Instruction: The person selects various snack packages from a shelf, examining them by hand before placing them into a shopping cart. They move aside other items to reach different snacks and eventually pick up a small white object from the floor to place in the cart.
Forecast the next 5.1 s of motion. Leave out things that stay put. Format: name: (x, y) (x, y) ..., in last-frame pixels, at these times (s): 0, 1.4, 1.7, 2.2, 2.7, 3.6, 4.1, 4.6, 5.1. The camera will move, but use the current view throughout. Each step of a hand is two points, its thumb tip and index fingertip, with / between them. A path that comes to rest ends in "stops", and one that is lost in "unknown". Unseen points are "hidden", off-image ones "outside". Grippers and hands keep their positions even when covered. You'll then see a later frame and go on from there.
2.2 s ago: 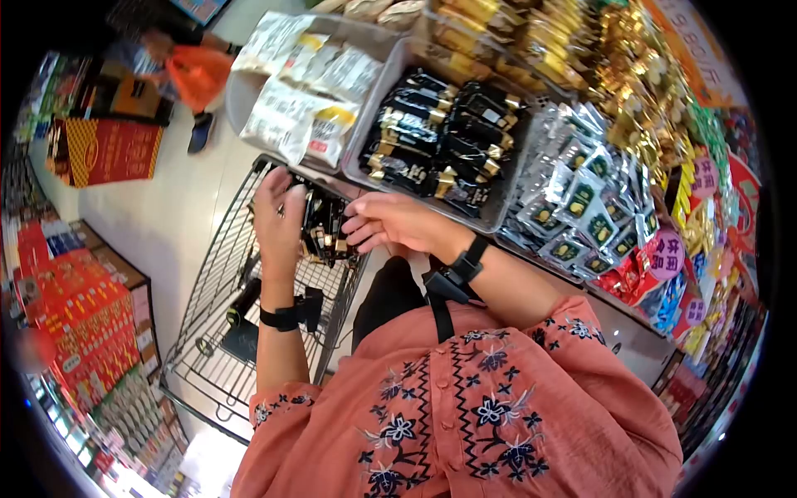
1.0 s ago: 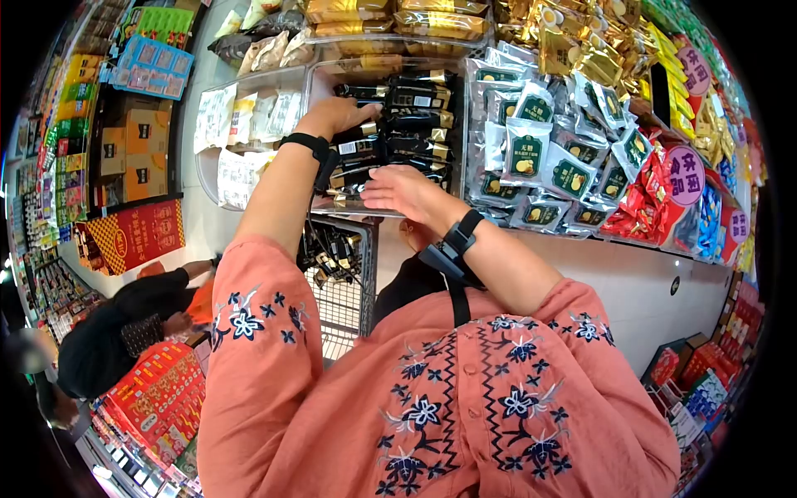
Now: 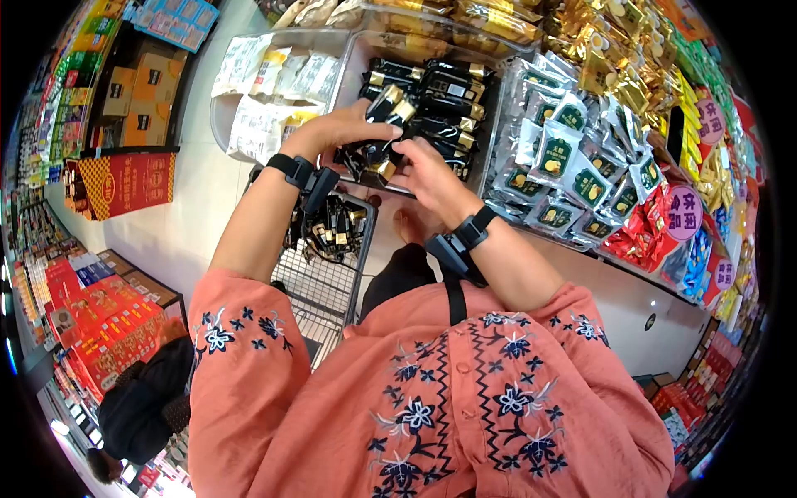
bunch of black and gold snack packets: (380, 134) (322, 223) (327, 222) hidden hidden hidden hidden hidden hidden
bunch of black and gold snack packets: hidden hidden hidden hidden (453, 94) (453, 101) (449, 96) (440, 95) (417, 89)
left hand: (397, 133)/(376, 111) (301, 231)/(284, 226) (305, 235)/(316, 240) (351, 159)/(345, 144) (455, 61)/(434, 67) (468, 64)/(459, 75) (458, 79)/(450, 77) (446, 86)/(434, 78) (411, 100)/(392, 76)
right hand: (397, 143)/(394, 140) (346, 221)/(355, 209) (351, 219)/(354, 217) (375, 190)/(370, 193) (430, 166)/(423, 166) (456, 131)/(443, 134) (463, 120)/(447, 126) (454, 113)/(444, 121) (439, 104)/(437, 106)

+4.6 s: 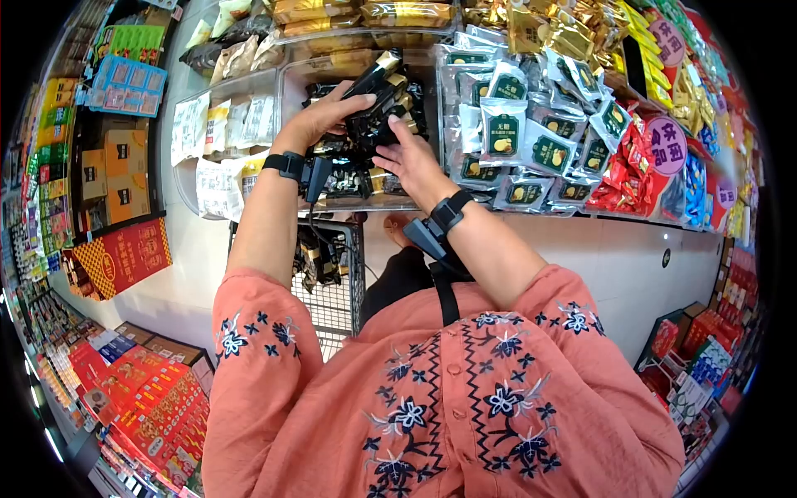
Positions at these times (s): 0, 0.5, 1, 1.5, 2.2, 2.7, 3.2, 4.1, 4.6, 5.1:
bunch of black and gold snack packets: (376, 105) (345, 110) (247, 268) (255, 255) (267, 252) hidden hidden hidden hidden hidden
small bunch of black and gold snack packets: hidden hidden hidden hidden hidden hidden (401, 162) (392, 159) (290, 248) (321, 264)
left hand: (373, 98)/(365, 90) (336, 126)/(318, 105) (249, 302)/(233, 281) (242, 270)/(242, 263) (241, 260)/(237, 261) (234, 241)/(220, 226) (389, 188)/(387, 142) (377, 183)/(365, 153) (308, 266)/(289, 243) (341, 280)/(315, 269)
right hand: (392, 119)/(389, 129) (368, 119)/(371, 120) (267, 283)/(271, 250) (265, 267)/(274, 259) (274, 258)/(286, 250) (288, 259)/(292, 265) (385, 216)/(376, 222) (394, 199)/(389, 197) (379, 187)/(383, 164) (375, 196)/(386, 160)

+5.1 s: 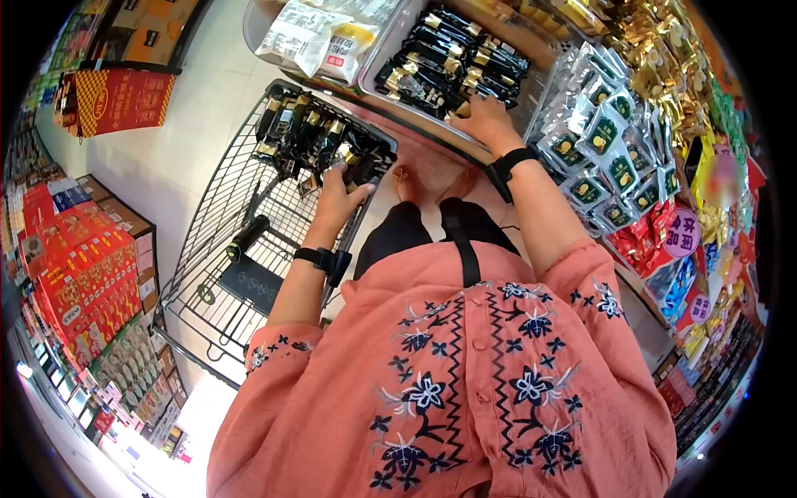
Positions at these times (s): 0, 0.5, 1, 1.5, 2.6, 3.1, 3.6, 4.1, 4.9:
bunch of black and gold snack packets: hidden (469, 110) (462, 112) (485, 96) (480, 93) (484, 80) (496, 27) (282, 140) (302, 221)
left hand: (369, 189)/(343, 167) (355, 169)/(337, 149) (452, 84)/(442, 59) (510, 52)/(499, 26) (537, 86)/(502, 65) (546, 72)/(517, 63) outside (255, 114)/(270, 107) (282, 213)/(301, 215)
right hand: (450, 125)/(471, 101) (455, 127)/(466, 112) (459, 127)/(469, 115) (491, 80)/(482, 81) (496, 88)/(485, 93) (507, 79)/(502, 80) (512, 27)/(513, 21) (287, 142)/(297, 118) (292, 220)/(316, 204)

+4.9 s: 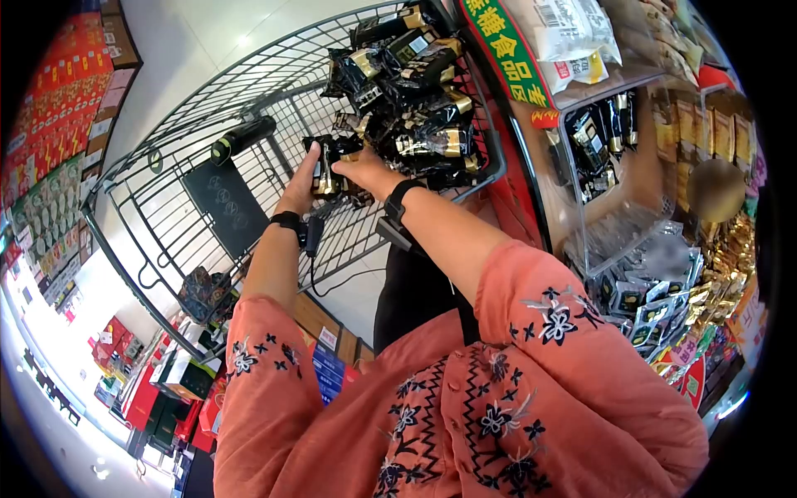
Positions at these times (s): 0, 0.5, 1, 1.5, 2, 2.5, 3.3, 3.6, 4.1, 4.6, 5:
bunch of black and gold snack packets: (331, 164) (347, 150) hidden hidden hidden hidden hidden hidden hidden hidden hidden
bunch of black and gold snack packets: (598, 134) (598, 134) (598, 134) (598, 134) (606, 134) (595, 132) (608, 148) (606, 148) (609, 143) (629, 149) (663, 173)
left hand: (317, 143)/(332, 154) (343, 160)/(339, 164) (643, 191)/(619, 172) (596, 202)/(568, 175) (617, 161)/(586, 131) (612, 146)/(584, 101) (614, 160)/(577, 125) (631, 137)/(593, 127) (639, 141)/(611, 137) (658, 157)/(634, 155) (687, 193)/(673, 157)
right hand: (331, 166)/(360, 156) (353, 186)/(355, 191) (675, 161)/(663, 151) (650, 144)/(641, 142) (638, 123)/(642, 125) (631, 137)/(636, 139) (639, 156)/(636, 176) (640, 153)/(629, 172) (637, 148)/(615, 152) (666, 163)/(633, 154) (706, 207)/(675, 187)

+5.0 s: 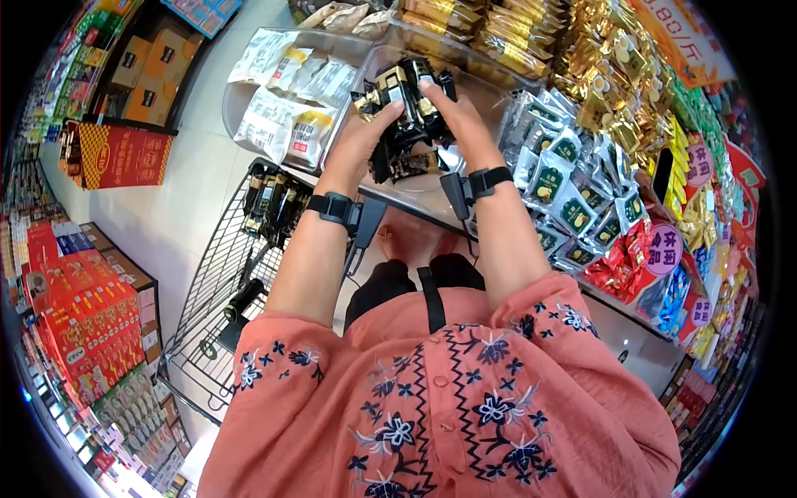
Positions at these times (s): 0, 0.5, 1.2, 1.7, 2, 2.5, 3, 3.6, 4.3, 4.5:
bunch of black and gold snack packets: (406, 110) (247, 200) (295, 286) (302, 276) hidden hidden hidden hidden hidden hidden
single black and gold snack packet: (417, 164) (417, 164) (417, 164) (417, 164) (417, 164) (406, 171) (401, 153) (422, 186) (561, 281) (568, 288)
left hand: (399, 104)/(391, 95) (227, 235)/(241, 214) (277, 295)/(293, 292) (303, 287)/(312, 289) (281, 273)/(290, 275) (281, 242)/(291, 237) (279, 236)/(289, 229) (385, 225)/(391, 198) (525, 305)/(521, 278) (529, 311)/(527, 285)
right hand: (426, 83)/(427, 101) (242, 199)/(270, 157) (290, 291)/(309, 266) (295, 294)/(304, 290) (330, 147)/(335, 147) (406, 175)/(410, 165) (396, 151)/(407, 143) (442, 174)/(431, 161) (602, 274)/(590, 240) (607, 282)/(599, 246)

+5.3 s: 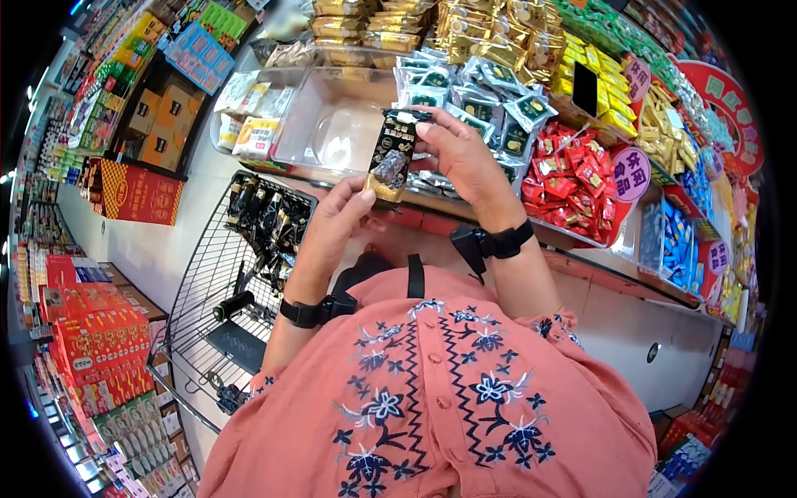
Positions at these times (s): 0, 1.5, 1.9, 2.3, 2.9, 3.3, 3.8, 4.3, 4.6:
single black and gold snack packet: (394, 154) (372, 180) (366, 186) (361, 193) (358, 197) (356, 196) (358, 191) (356, 189) (351, 180)
left hand: (367, 190)/(380, 181) (352, 218)/(362, 201) (346, 224)/(356, 206) (344, 223)/(355, 210) (344, 225)/(354, 213) (341, 226)/(352, 212) (343, 218)/(355, 210) (341, 215)/(352, 208) (338, 212)/(347, 203)
right hand: (421, 126)/(406, 114) (399, 144)/(384, 140) (393, 147)/(378, 145) (386, 152)/(373, 146) (385, 154)/(371, 151) (383, 155)/(370, 151) (382, 150)/(370, 148) (379, 149)/(367, 148) (374, 146)/(362, 148)

